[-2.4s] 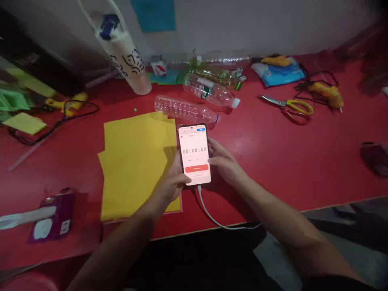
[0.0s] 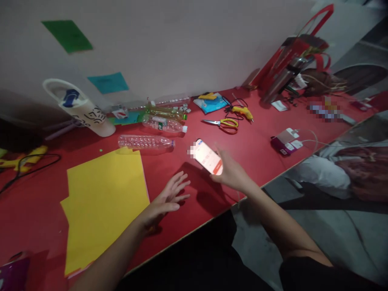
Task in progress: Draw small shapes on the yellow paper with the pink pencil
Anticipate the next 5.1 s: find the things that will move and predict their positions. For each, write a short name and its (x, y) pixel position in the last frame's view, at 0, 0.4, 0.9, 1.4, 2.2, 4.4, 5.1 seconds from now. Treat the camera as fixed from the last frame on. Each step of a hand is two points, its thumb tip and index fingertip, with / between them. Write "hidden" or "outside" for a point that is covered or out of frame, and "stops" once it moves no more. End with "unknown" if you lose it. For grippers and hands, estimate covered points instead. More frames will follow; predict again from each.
smartphone with white charging cable: (207, 158) (243, 146) (241, 151) stops
yellow-handled scissors: (221, 124) (221, 124) (221, 124) (209, 125) (180, 148) (179, 148) (182, 144)
pink pencil: hidden hidden hidden hidden hidden (190, 168) (188, 155)
stack of yellow paper: (105, 206) (105, 206) (105, 206) (105, 206) (105, 206) (105, 206) (117, 207)
clear unlabeled plastic bottle: (146, 143) (146, 143) (146, 143) (146, 143) (149, 143) (148, 136) (147, 135)
left hand: (178, 205)/(183, 173) (167, 216)/(173, 187) (162, 223)/(168, 198) (144, 231)/(153, 208) (140, 149)/(145, 132) (140, 150)/(136, 134) (118, 221)/(104, 210)
right hand: (211, 176)/(211, 144) (245, 157)/(250, 136) (234, 130)/(231, 128) (215, 128)/(217, 122) (193, 146)/(186, 144) (179, 156)/(175, 159) (183, 152)/(182, 148)

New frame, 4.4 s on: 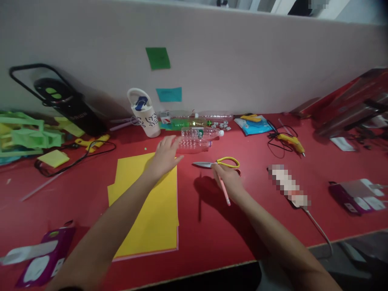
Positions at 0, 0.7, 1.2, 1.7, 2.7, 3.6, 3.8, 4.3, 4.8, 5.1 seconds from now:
yellow-handled scissors: (216, 164) (220, 159) stops
pink pencil: (224, 189) (222, 173) (175, 197) (170, 166) (170, 167) (253, 216) (250, 213) (225, 213) (212, 208) (219, 207)
stack of yellow paper: (147, 205) (150, 208) (147, 217) (146, 212) (149, 228) (212, 232) (210, 228) (207, 231) (202, 213) (205, 215)
left hand: (179, 156)/(180, 141) (144, 220)/(135, 203) (141, 218)/(132, 203) (149, 247)/(144, 218) (129, 235)/(128, 226) (174, 225)/(172, 199) (173, 227)/(172, 199) (181, 212)/(180, 199) (178, 173)/(178, 169) (189, 206)/(189, 185)
right hand: (215, 173)/(209, 173) (218, 169)/(218, 164) (178, 194)/(177, 188) (167, 165)/(167, 160) (174, 170)/(173, 162) (251, 214)/(257, 211) (248, 213)/(254, 211) (221, 196)/(231, 201) (208, 201)/(201, 195) (212, 195)/(211, 195)

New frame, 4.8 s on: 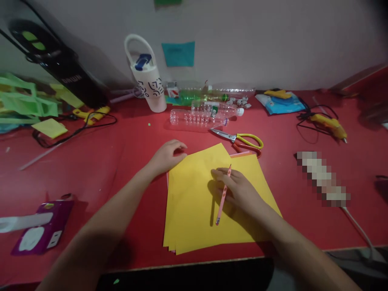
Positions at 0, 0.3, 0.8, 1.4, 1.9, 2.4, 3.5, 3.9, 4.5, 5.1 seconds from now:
yellow-handled scissors: (236, 138) (236, 138) (236, 138) (230, 131) (228, 128) stops
pink pencil: (224, 194) (233, 194) (232, 188) (245, 138) (260, 156) (261, 168) (248, 154) (281, 153) (239, 153) (240, 163)
stack of yellow paper: (215, 198) (218, 202) (220, 204) (221, 206) (220, 202) (216, 207) (218, 198) (227, 192) stops
left hand: (185, 152)/(185, 149) (196, 190)/(197, 167) (220, 216)/(213, 184) (219, 218)/(215, 185) (206, 228)/(208, 184) (178, 217)/(174, 181) (184, 211)/(177, 178) (201, 194)/(194, 171) (229, 205)/(218, 174) (228, 207)/(215, 175)
right hand: (219, 187)/(211, 179) (225, 179)/(223, 180) (231, 173)/(227, 170) (246, 137)/(243, 133) (254, 154)/(258, 153) (255, 169)/(261, 166) (248, 159)/(256, 154) (266, 140)/(270, 147) (211, 158)/(214, 156) (215, 163)/(217, 161)

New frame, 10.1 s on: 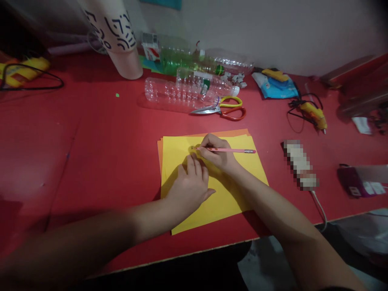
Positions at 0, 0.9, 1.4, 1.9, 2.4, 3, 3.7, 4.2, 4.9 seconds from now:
pink pencil: (227, 150) (224, 152) (227, 151) (230, 151) (229, 149) (228, 153) (227, 155) (225, 154) (232, 143)
right hand: (199, 148)/(204, 150) (198, 149)/(202, 151) (199, 148)/(206, 150) (204, 147)/(209, 149) (205, 146)/(209, 148) (201, 149)/(207, 151) (200, 152)/(205, 155) (199, 152)/(204, 153) (204, 144)/(205, 141)

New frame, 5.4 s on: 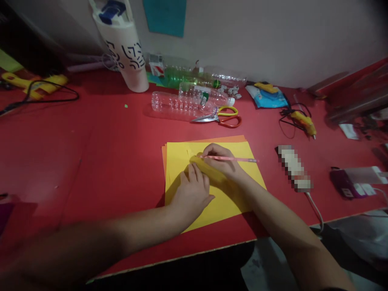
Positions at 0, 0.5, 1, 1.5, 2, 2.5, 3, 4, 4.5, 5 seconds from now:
pink pencil: (229, 158) (233, 150) (232, 158) (228, 163) (227, 163) (227, 163) (227, 163) (228, 162) (231, 162) (232, 162)
left hand: (210, 193)/(200, 170) (196, 180)/(193, 168) (193, 168)/(190, 148) (190, 165)/(191, 152) (188, 163)/(190, 152) (188, 164)/(190, 152) (188, 164)/(190, 152) (187, 164)/(189, 155) (191, 167)/(189, 155) (191, 167)/(189, 155)
right hand: (204, 159)/(205, 157) (207, 150)/(210, 152) (207, 158)/(210, 157) (202, 162)/(206, 165) (202, 163)/(206, 166) (202, 163)/(205, 167) (202, 162)/(206, 165) (203, 159)/(208, 163) (204, 162)/(210, 164) (204, 162)/(211, 165)

